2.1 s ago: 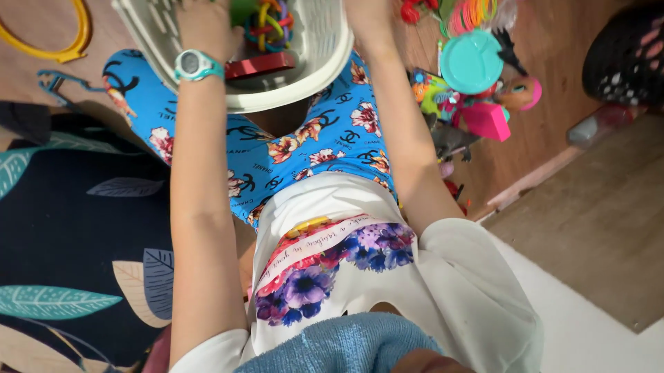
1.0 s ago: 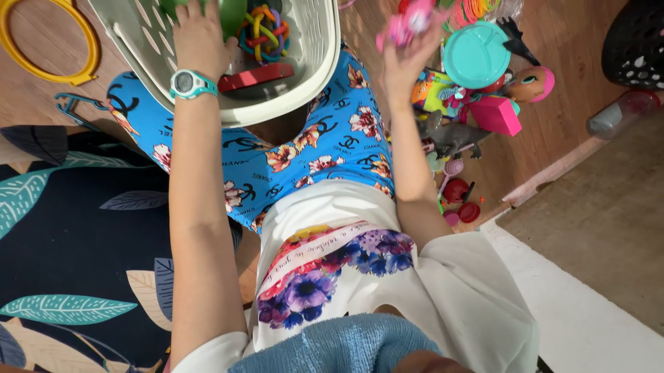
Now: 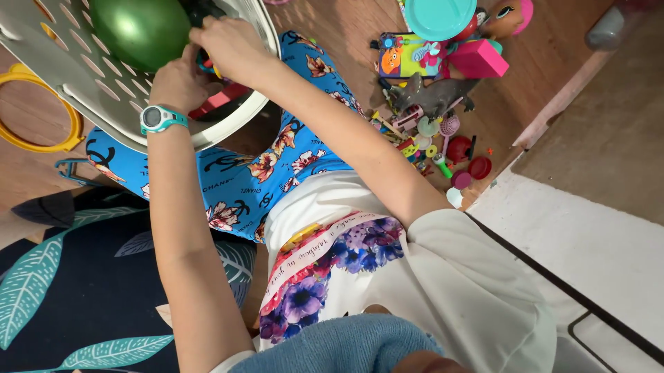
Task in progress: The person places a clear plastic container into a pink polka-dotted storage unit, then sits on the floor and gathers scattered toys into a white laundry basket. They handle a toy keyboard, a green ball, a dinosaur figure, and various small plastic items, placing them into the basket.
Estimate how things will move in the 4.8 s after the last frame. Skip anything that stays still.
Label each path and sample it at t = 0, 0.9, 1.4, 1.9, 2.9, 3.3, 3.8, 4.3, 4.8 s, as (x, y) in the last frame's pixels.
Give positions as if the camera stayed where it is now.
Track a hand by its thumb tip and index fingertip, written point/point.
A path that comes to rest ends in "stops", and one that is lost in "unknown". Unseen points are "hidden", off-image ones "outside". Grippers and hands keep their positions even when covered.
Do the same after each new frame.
white laundry basket: (140, 57) (140, 57) (140, 57) (244, 33) (267, 5) (259, 13) (247, 37) (252, 29) (252, 29)
small pink toy figure: (234, 85) (258, 81) hidden hidden hidden hidden (349, 22) stops
multicolored loop ball: (211, 64) (245, 34) (269, 47) (326, 37) (326, 37) (326, 37) (326, 37) hidden hidden
flat red toy with white tag: (218, 99) (218, 66) (262, 75) hidden hidden hidden (330, 101) stops
gray dinosaur figure: (434, 95) (434, 95) (434, 95) (434, 95) (444, 96) (446, 95) (476, 83) (375, 64) (312, 21)
left hand: (217, 86)/(199, 51) (272, 90)/(272, 71) (306, 97)/(307, 89) (334, 74)/(355, 62) (371, 20)/outside (366, 29)/(378, 1) (365, 34)/(372, 4) (315, 10)/outside outside
right hand: (217, 54)/(203, 43) (279, 60)/(275, 55) (295, 62)/(288, 51) unknown

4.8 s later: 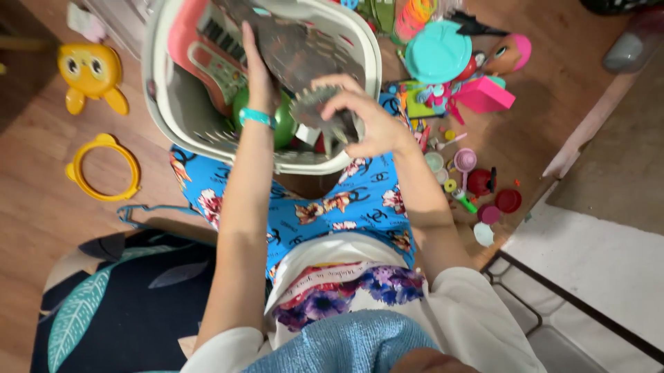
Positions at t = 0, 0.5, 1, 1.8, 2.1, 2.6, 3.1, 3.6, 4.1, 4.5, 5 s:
white laundry basket: (261, 81) (261, 81) (261, 81) (289, 79) (289, 71) (285, 66) (275, 73) (269, 91) (260, 87) stops
gray dinosaur figure: (303, 75) (331, 104) (316, 96) (312, 92) stops
small clear plastic container: hidden hidden hidden hidden hidden hidden (356, 170) (356, 170) (345, 183) (406, 129) (343, 78)
left hand: (248, 34)/(277, 26) (285, 63)/(303, 63) (278, 70)/(296, 71) (352, 86)/(344, 54) (388, 95)/(382, 60) (372, 57)/(377, 22) (341, 165)/(357, 128) (309, 163)/(339, 141) (311, 173)/(332, 152) (349, 162)/(359, 114) (293, 47)/(294, 44)
right hand: (347, 151)/(329, 120) (364, 156)/(345, 131) (352, 113)/(331, 89) (373, 102)/(389, 78) (369, 110)/(385, 79) (367, 77)/(381, 38) (371, 75)/(381, 48) (360, 125)/(360, 124) (354, 172)/(356, 168) (412, 135)/(413, 129) (318, 52)/(310, 39)

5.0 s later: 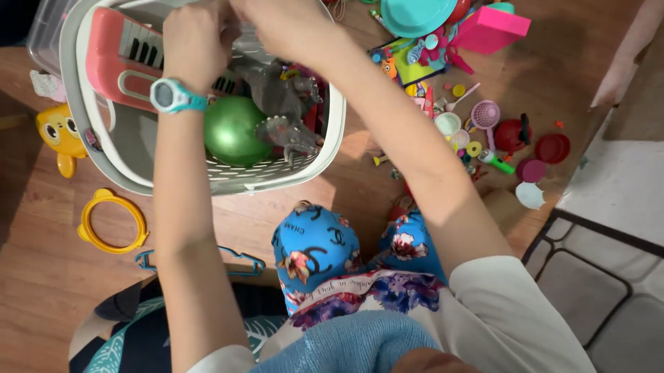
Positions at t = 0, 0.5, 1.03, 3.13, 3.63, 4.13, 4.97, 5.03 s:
small clear plastic container: (247, 41) (268, 58) (266, 53) hidden hidden hidden hidden hidden
colorful cloth book with orange fish: (413, 59) (413, 59) (403, 69) hidden (277, 77) (236, 77) (271, 67) (270, 66)
left hand: (232, 37)/(232, 31) (236, 69)/(237, 60) (249, 76)/(249, 57) unknown

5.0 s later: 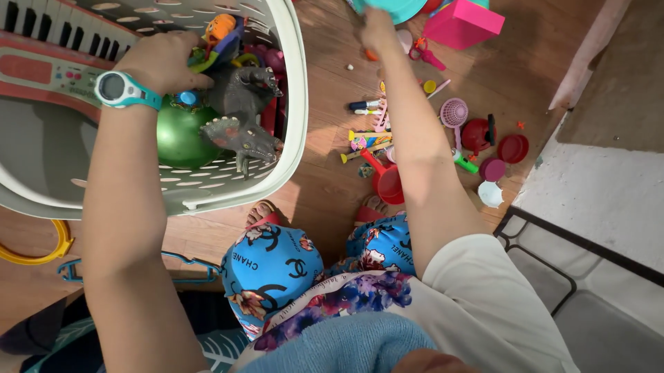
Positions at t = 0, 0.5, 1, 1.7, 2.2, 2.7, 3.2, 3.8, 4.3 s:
colorful cloth book with orange fish: (218, 45) (215, 42) (215, 44) (212, 39) (142, 60) stops
small orange toy: (371, 53) (357, 57) outside hidden hidden hidden hidden (251, 67) (251, 67)
teal plastic plate: (396, 6) (396, 6) (396, 6) (396, 6) (396, 6) outside outside outside outside
left hand: (210, 84)/(195, 42) (209, 81)/(193, 45) (211, 81)/(200, 46) (223, 73)/(206, 41) outside (307, 8)/outside (306, 7)/outside outside outside
right hand: (361, 31)/(364, 17) (353, 63)/(356, 49) outside (247, 82)/(232, 77) outside (382, 6)/outside outside (297, 112)/(275, 105) (258, 61)/(223, 56)

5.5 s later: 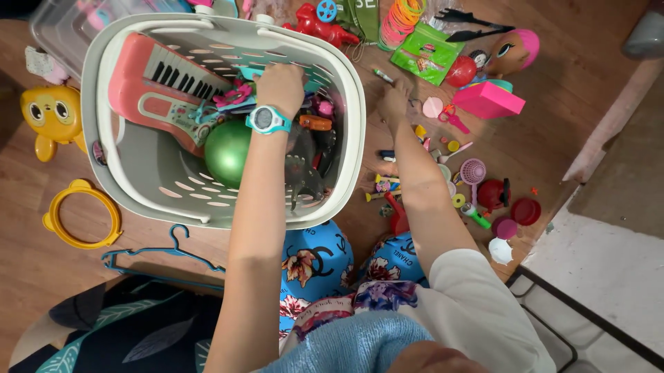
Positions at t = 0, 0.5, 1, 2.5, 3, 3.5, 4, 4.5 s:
teal plastic plate: (254, 74) (256, 73) (241, 79) (251, 78) (248, 85) (262, 96) (270, 89) (291, 92)
green and white marker: (384, 77) (380, 80) (314, 133) hidden hidden hidden hidden hidden
small dark blue round toy: (404, 102) (404, 102) (404, 102) (389, 125) (363, 91) hidden hidden hidden
left hand: (300, 78)/(298, 81) (298, 75)/(296, 74) (309, 33)/(306, 64) (308, 74)/(302, 76) (308, 74)/(305, 69) (311, 83)/(309, 78) (319, 86)/(302, 85) (326, 135)/(318, 109)
right hand: (384, 95)/(383, 90) (385, 90)/(381, 79) (357, 118)/(349, 115) (389, 129)/(391, 116) (371, 91)/(369, 73) (401, 78)/(388, 84) (382, 149)/(380, 130) (386, 132)/(381, 122)

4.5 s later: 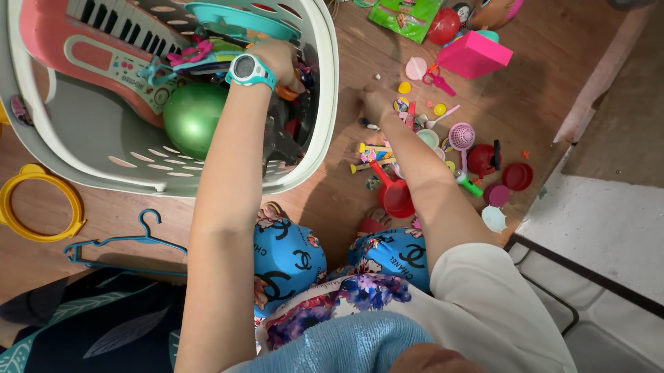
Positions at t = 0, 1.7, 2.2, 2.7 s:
small round picture disc: (400, 105) (296, 96) stops
tiny white bead: (377, 76) hidden (366, 84) hidden
left hand: (299, 94)/(289, 67) (308, 20)/(298, 33) (315, 18)/(307, 15) (316, 14)/(312, 10)

